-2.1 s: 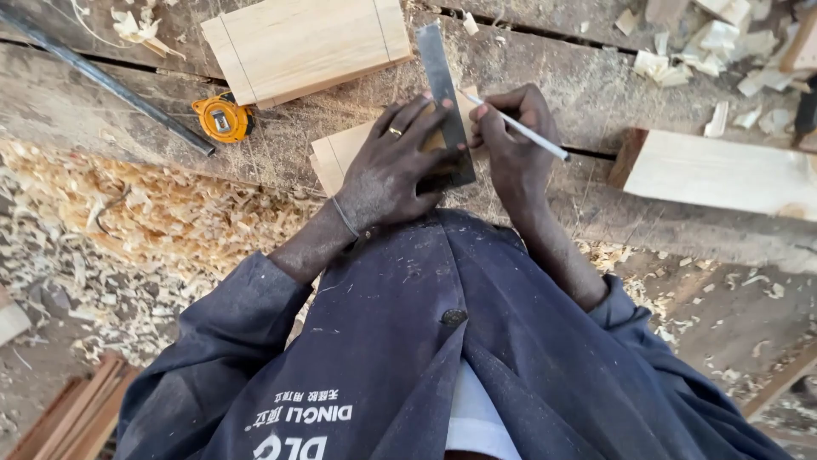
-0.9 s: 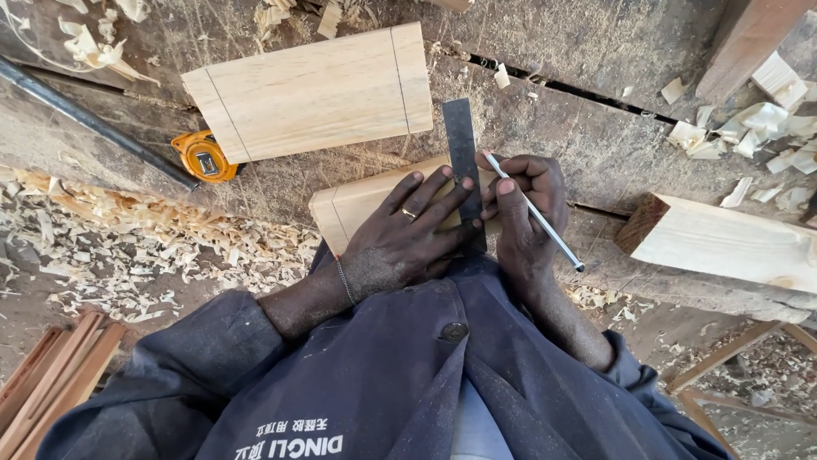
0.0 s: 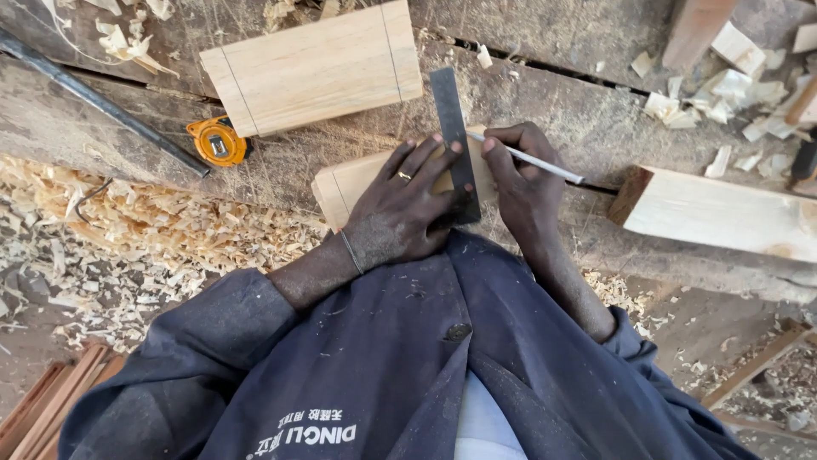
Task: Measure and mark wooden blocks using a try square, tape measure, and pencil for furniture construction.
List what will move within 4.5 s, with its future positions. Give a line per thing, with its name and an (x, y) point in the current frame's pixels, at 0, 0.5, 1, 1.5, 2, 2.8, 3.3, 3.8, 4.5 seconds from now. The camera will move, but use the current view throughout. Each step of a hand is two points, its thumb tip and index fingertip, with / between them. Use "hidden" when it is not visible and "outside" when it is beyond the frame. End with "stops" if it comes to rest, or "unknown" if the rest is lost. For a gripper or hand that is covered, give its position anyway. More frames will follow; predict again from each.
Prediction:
white pencil: (526, 157) (532, 215) (520, 134) (498, 217) (584, 211) (548, 219) (547, 172) (463, 158) (452, 134)
metal try square: (454, 143) (457, 180) (460, 208) (463, 224) (563, 224) (542, 231) (526, 192) (528, 200) (528, 200)
wooden block with a knot: (393, 181) (398, 187) (400, 207) (400, 195) (408, 201) (406, 196) (394, 225) (389, 205) (339, 166)
left hand: (445, 231)/(465, 192) (442, 228)/(460, 197) (443, 242)/(463, 202) (438, 224)/(463, 197) (428, 232)/(446, 162) (412, 209)/(411, 168) (295, 184)/(303, 179) (346, 206)/(315, 178) (237, 184)/(221, 160)
right hand: (493, 132)/(493, 135) (498, 219)/(499, 218) (481, 131)/(479, 137) (468, 228)/(454, 251) (550, 215)/(538, 219) (526, 220)/(512, 216) (527, 185)/(520, 192) (453, 187)/(462, 179) (419, 175)/(428, 129)

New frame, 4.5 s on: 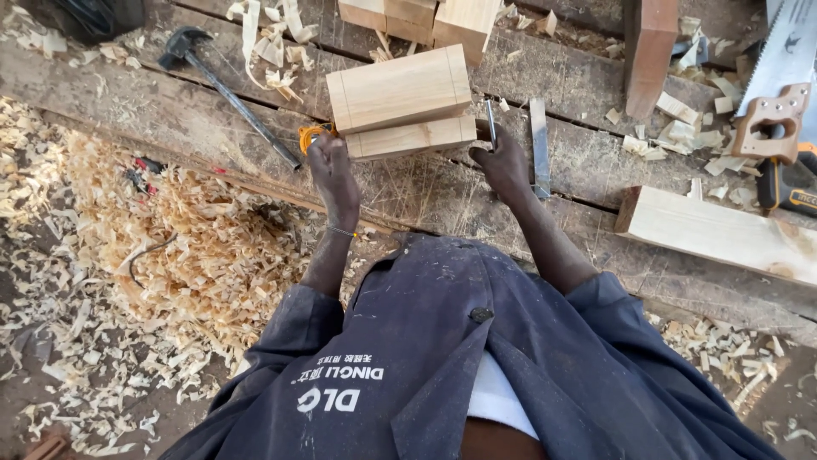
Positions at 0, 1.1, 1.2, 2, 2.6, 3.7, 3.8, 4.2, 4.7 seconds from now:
white pencil: (492, 125) (552, 74) (577, 86) (723, 155) (785, 65) (698, 167) (688, 167) (692, 171) (652, 208)
wooden block with a knot: (411, 137) (465, 143) (519, 139) (639, 129) (622, 128) (615, 145) (611, 147) (614, 144) (605, 154)
pale wooden block with pencil lines: (398, 88) (455, 88) (515, 86) (679, 80) (687, 44) (677, 43) stops
left hand: (339, 140)/(327, 136) (412, 106)/(386, 95) (474, 103)/(444, 93) (618, 45)/(581, 35) (609, 51)/(635, 23) (563, 139)/(558, 126) (559, 143)/(559, 126) (560, 143)/(562, 117) (559, 162)/(555, 130)
right hand: (466, 155)/(474, 126) (533, 74)/(515, 93) (597, 82)/(567, 95) (762, 110)/(740, 105) (754, 75)/(737, 91) (681, 167)/(674, 169) (673, 172)/(666, 169) (676, 167)/(677, 154) (647, 210)/(660, 202)

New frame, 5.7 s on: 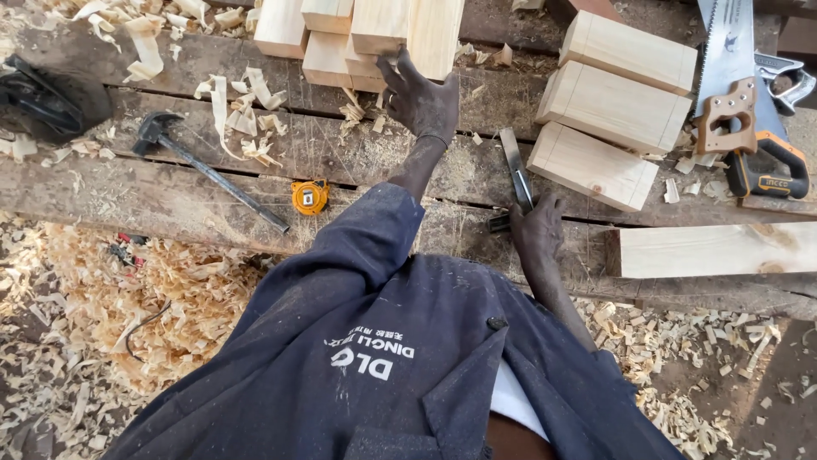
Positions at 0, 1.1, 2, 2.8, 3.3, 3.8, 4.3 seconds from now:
white pencil: (525, 189) (540, 187) (497, 174) (451, 180) (422, 203) (506, 179) (538, 179)
metal try square: (517, 181) (516, 183) (510, 179) (510, 179) (510, 179) (506, 166) (524, 178)
orange tape measure: (309, 197) (309, 197) (357, 186) (390, 205) (400, 219) (365, 211) (330, 167)
plain wooden block: (382, 23) (424, 176) (418, 178) stops
left hand: (450, 75)/(405, 55) (364, 189)/(355, 157) (361, 184)/(361, 176) (406, 216)/(399, 199) (420, 232)/(417, 207) (382, 215)/(381, 207) (344, 158)/(347, 149)
right hand: (513, 207)/(535, 204) (517, 208)/(537, 208) (473, 187)/(477, 188) (424, 203)/(430, 200) (413, 230)/(416, 224) (485, 191)/(491, 188) (521, 199)/(526, 208)

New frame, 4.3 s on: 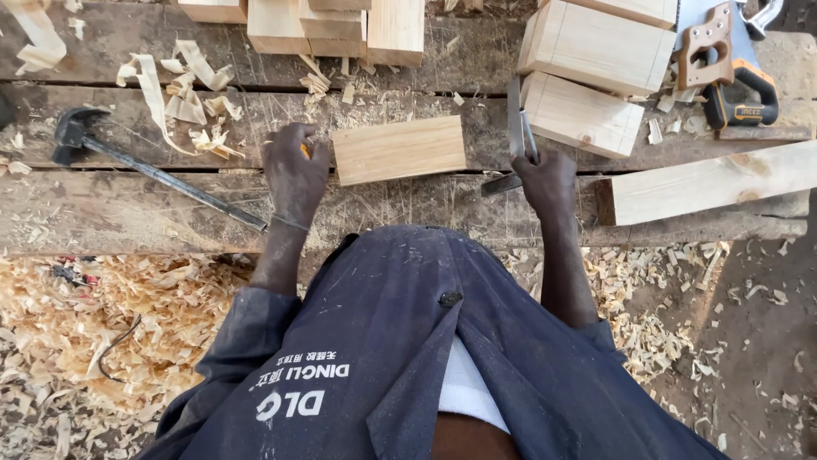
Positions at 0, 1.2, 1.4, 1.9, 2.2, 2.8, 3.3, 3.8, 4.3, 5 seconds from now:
white pencil: (527, 137) (502, 154) (502, 152) (502, 138) (497, 138) (496, 139) (497, 136) (507, 136) (509, 151) (436, 177)
metal try square: (516, 138) (388, 136) (389, 135) (388, 136) (388, 136) (388, 136) (387, 135) (388, 135) (362, 115) (362, 117)
orange tape measure: (300, 151) (286, 161) (286, 161) (286, 161) (286, 161) (286, 161) (286, 161) (286, 161) (286, 161) (358, 185)
left hand: (315, 139)/(317, 128) (367, 119)/(354, 119) (369, 127)/(352, 122) (362, 121)/(337, 122) (363, 123)/(343, 123) (364, 121)/(345, 123) (363, 122)/(341, 122) (365, 124)/(348, 122) (305, 105)/(299, 92) (377, 212)/(374, 139)
right hand: (511, 160)/(516, 169) (482, 137)/(475, 124) (483, 135)/(476, 122) (472, 134)/(467, 131) (469, 136)/(463, 133) (469, 137)/(462, 134) (469, 136)/(461, 135) (481, 130)/(472, 131) (485, 128)/(476, 126) (397, 172)/(393, 159)

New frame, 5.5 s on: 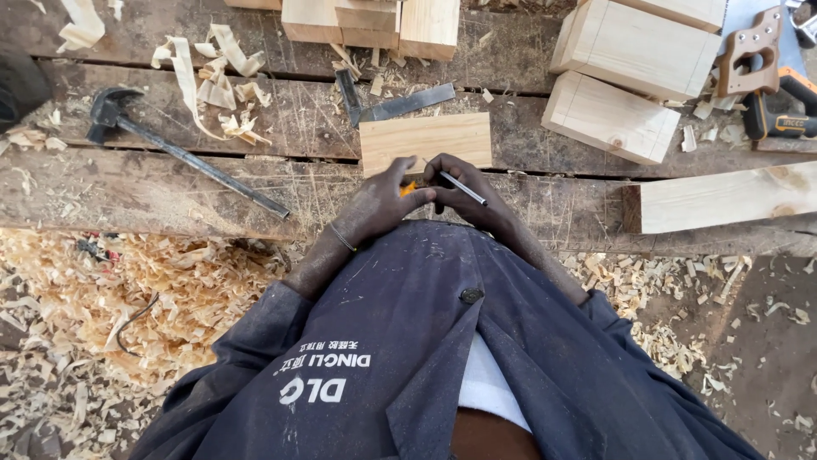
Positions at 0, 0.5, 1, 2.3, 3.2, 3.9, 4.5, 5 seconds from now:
white pencil: (462, 188) (492, 135) stops
orange tape measure: (407, 188) (327, 133) (328, 164) stops
left hand: (440, 193)/(418, 159) (338, 142)/(341, 139) (355, 144)/(351, 146) (352, 144)/(348, 147) (354, 140)/(346, 137) (345, 137)/(350, 131) (350, 140)/(352, 143) (349, 141)/(351, 142)
right hand: (419, 194)/(424, 177) (473, 124)/(467, 123) (475, 119)/(466, 117) (473, 118)/(469, 125) stops

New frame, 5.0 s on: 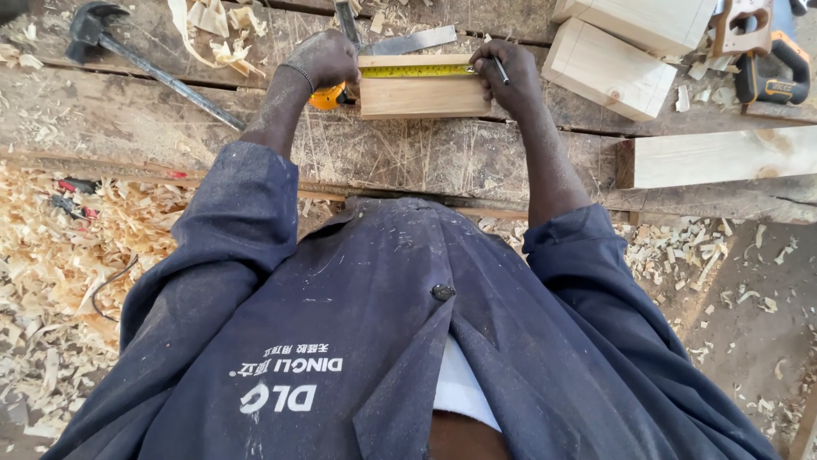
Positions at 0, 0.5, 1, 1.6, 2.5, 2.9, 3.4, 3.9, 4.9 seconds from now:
white pencil: (499, 69) (501, 68) (510, 69) (431, 67) (424, 71) (432, 68) (434, 70) (481, 97) (502, 109)
metal try square: (391, 45) (391, 45) (391, 45) (391, 45) (391, 45) (391, 45) (401, 43) (460, 33) (473, 79)
left hand: (350, 81)/(352, 81) (352, 80)/(354, 83) (354, 79)/(349, 77) (355, 74)/(356, 78) (356, 75)/(365, 66) (345, 73)/(341, 79) (356, 29)/outside (420, 36)/(417, 41) (447, 136)/(476, 89)
right hand: (479, 60)/(473, 66) (480, 59)/(473, 66) (492, 53)/(480, 48) (401, 69)/(395, 68) (395, 70)/(387, 75) (402, 78)/(395, 80) (407, 70)/(402, 85) (457, 99)/(436, 94) (478, 115)/(466, 122)

